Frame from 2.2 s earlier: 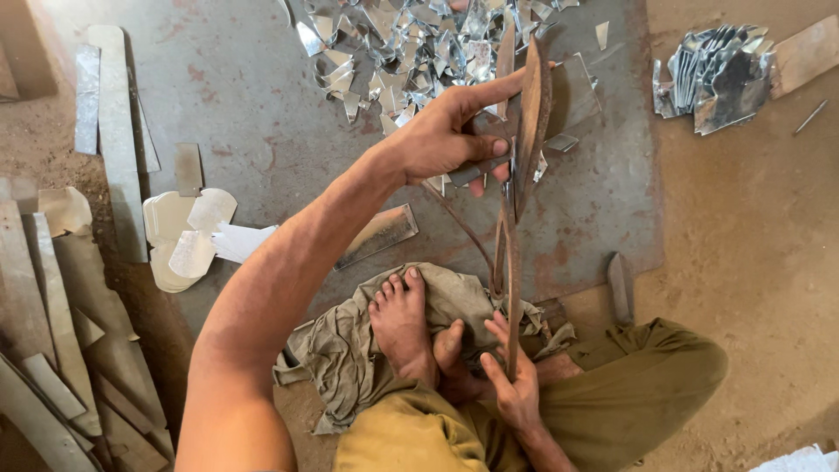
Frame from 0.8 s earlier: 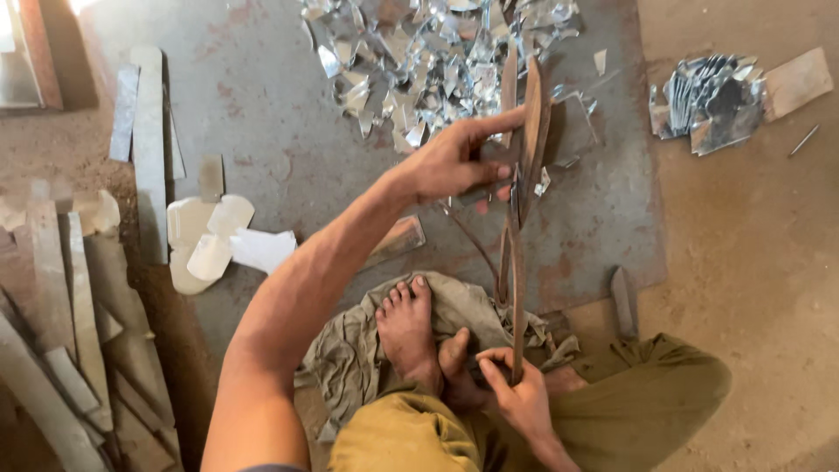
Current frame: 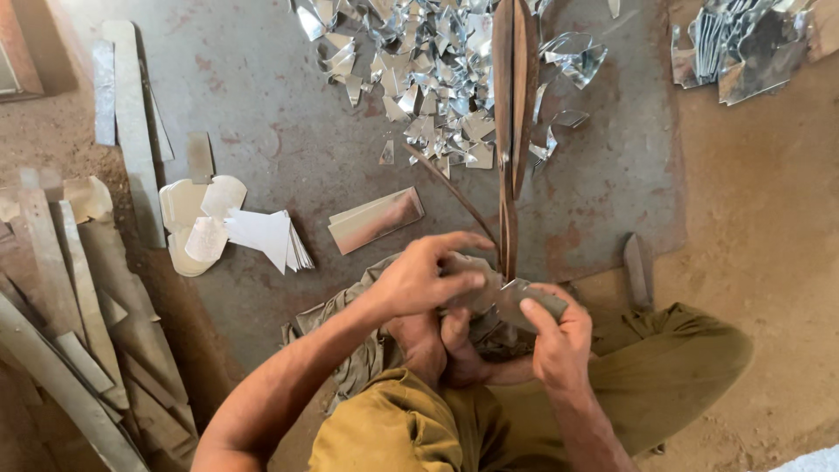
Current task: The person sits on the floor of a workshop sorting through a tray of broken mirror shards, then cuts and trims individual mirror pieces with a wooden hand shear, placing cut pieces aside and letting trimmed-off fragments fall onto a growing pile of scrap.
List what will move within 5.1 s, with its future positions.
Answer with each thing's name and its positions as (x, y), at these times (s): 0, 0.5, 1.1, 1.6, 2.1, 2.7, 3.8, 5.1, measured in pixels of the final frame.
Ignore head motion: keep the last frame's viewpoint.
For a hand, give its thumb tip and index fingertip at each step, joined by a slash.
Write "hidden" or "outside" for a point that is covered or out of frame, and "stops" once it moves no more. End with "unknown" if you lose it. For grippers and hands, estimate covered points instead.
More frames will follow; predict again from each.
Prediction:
two-lobed shiny metal piece: (502, 288) (511, 269) (496, 74) (499, 94) (501, 99) (492, 111) (391, 250) (398, 272)
notched metal piece: hidden hidden hidden hidden hidden hidden (394, 243) (403, 266)
left hand: (478, 283)/(492, 247) (491, 261)/(515, 237) (485, 76)/(504, 44) (490, 93)/(511, 59) (488, 99)/(490, 89) (486, 111)/(501, 83) (375, 267)/(369, 245) (381, 296)/(391, 272)
right hand: (525, 305)/(524, 291) (540, 281)/(543, 263) (492, 349)/(492, 343) (492, 341)/(486, 335) (492, 326)/(503, 294) (489, 345)/(485, 324) (398, 261)/(395, 264) (394, 285)/(398, 278)

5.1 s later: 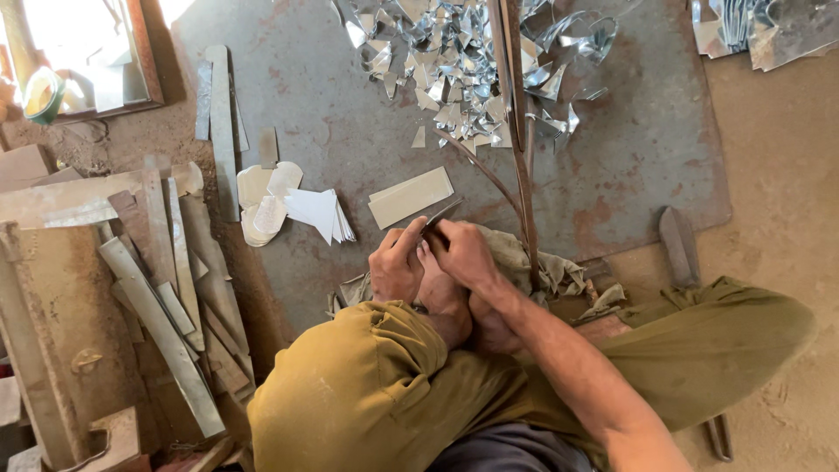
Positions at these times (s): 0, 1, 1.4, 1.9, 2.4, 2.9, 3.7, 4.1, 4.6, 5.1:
two-lobed shiny metal piece: (430, 223) (400, 223) (328, 188) (402, 184) (426, 186) (427, 200) (431, 200) (425, 198) (449, 174) (464, 107)
notched metal piece: (435, 219) (416, 201) (401, 198) stops
left hand: (414, 242)/(422, 218) (393, 221)/(400, 206) (322, 199)/(315, 179) (385, 200)/(383, 179) (377, 194)/(398, 173) (416, 222)/(407, 166) (416, 229)/(407, 162) (421, 210)/(404, 151) (443, 186)/(441, 124) (464, 114)/(453, 53)
right hand: (427, 237)/(431, 233) (439, 218)/(415, 190) (421, 225)/(402, 151) (418, 197)/(448, 124) (420, 187)/(421, 183) (423, 203)/(423, 196) (414, 203)/(422, 207) (425, 201)/(427, 170) (463, 190)/(487, 118) (513, 296)/(517, 285)

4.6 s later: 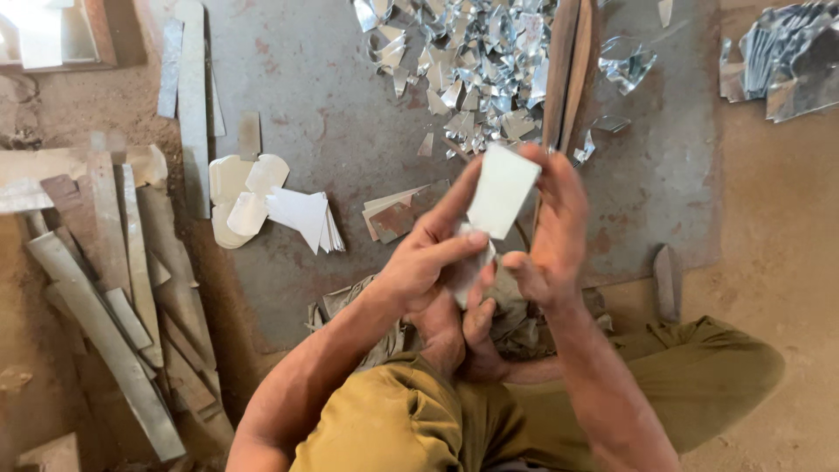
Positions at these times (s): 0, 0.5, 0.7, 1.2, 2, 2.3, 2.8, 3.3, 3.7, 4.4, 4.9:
two-lobed shiny metal piece: (486, 226) (505, 146) (507, 157) (507, 152) (507, 146) (505, 149) (502, 142) (497, 141) (492, 140) (494, 112) (495, 112)
left hand: (479, 239)/(475, 161) (505, 155)/(501, 83) (505, 165)/(502, 95) (507, 162)/(507, 89) (506, 158)/(509, 85) (507, 159)/(504, 85) (503, 155)/(512, 80) (499, 153)/(516, 80) (493, 156)/(521, 80) (476, 122)/(476, 73) (481, 95)/(474, 102)
right hand: (506, 252)/(540, 173) (519, 338)/(522, 323) (516, 330)/(525, 300) (518, 321)/(534, 287) (527, 322)/(512, 309) (517, 313)/(522, 282) (522, 310)/(526, 281) (528, 313)/(515, 303) (525, 318)/(512, 324) (525, 304)/(513, 307) (523, 309)/(511, 314)

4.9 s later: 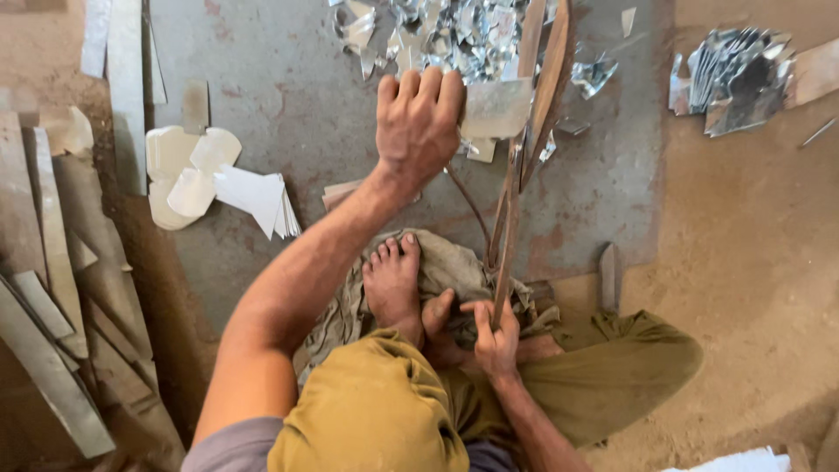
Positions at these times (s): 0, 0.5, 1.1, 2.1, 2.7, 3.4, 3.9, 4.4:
two-lobed shiny metal piece: (465, 110) (465, 108) (464, 97) (465, 95) (473, 101) (451, 302) stops
left hand: (452, 91)/(445, 98) (453, 85)/(448, 88) (454, 71)/(449, 76) (463, 72)/(453, 68) (473, 73)/(466, 65) (454, 353)/(476, 308) (458, 363)/(444, 335) (442, 279)/(444, 270)
right hand: (480, 303)/(468, 306) (481, 320)/(463, 327) (481, 312)/(466, 316) (480, 303)/(469, 305) (473, 316)/(463, 319) (474, 312)/(511, 259) (471, 307)/(481, 297) (458, 329)/(470, 340)

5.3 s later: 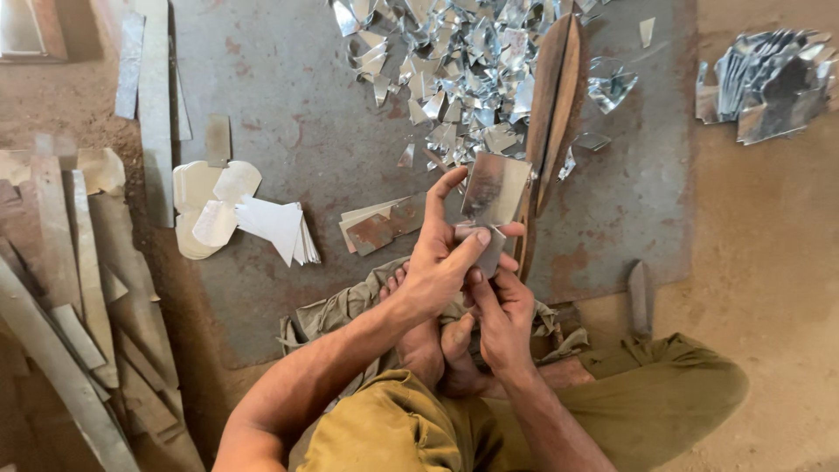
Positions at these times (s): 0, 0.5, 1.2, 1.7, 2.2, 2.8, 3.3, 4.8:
two-lobed shiny metal piece: (488, 220) (473, 165) (486, 180) (483, 174) (474, 166) (468, 151) (475, 143) (471, 132)
left hand: (479, 232)/(462, 174) (469, 177)/(461, 96) (484, 194)/(493, 114) (481, 188)/(495, 108) (471, 182)/(506, 106) (452, 157)/(514, 110) (472, 167)/(462, 88) (466, 104)/(466, 107)
right hand: (480, 274)/(468, 278) (500, 371)/(516, 343) (511, 377)/(491, 358) (497, 346)/(505, 317) (500, 350)/(506, 321) (498, 342)/(513, 310) (498, 339)/(507, 308) (496, 360)/(488, 341)

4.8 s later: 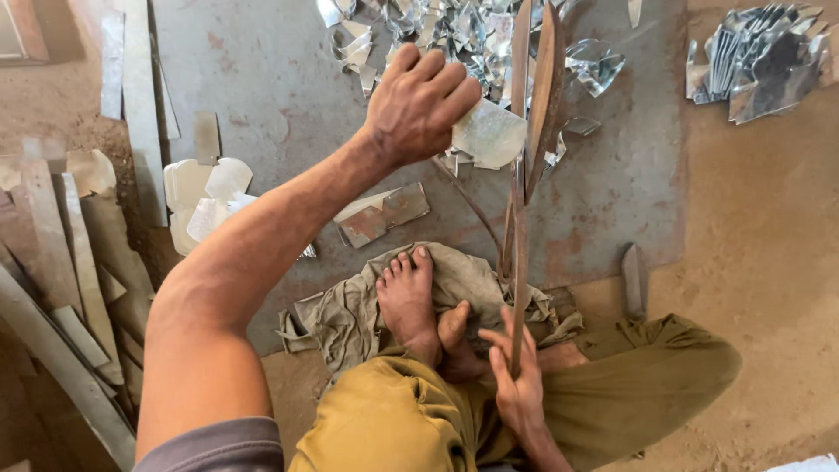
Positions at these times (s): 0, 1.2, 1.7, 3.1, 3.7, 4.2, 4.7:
two-lobed shiny metal piece: (461, 121) (358, 143) (330, 151) stops
notched metal piece: (385, 215) (385, 215) (385, 215) (379, 224) (381, 250) (345, 217) (351, 208)
rectangular metal blank: (378, 210) (378, 210) (378, 210) (374, 227) (375, 249) (347, 221) (345, 209)
left hand: (456, 93)/(455, 95) (393, 164)/(356, 124) (364, 152)/(325, 107) (403, 234)/(394, 188) (418, 303)/(405, 229) (382, 254)/(344, 191) (370, 239)/(346, 173)
right hand: (494, 343)/(486, 326) (492, 308)/(528, 280) (493, 301)/(520, 277) (466, 309)/(484, 290) (389, 282)/(396, 211) (373, 210)/(422, 165) (388, 209)/(415, 158)

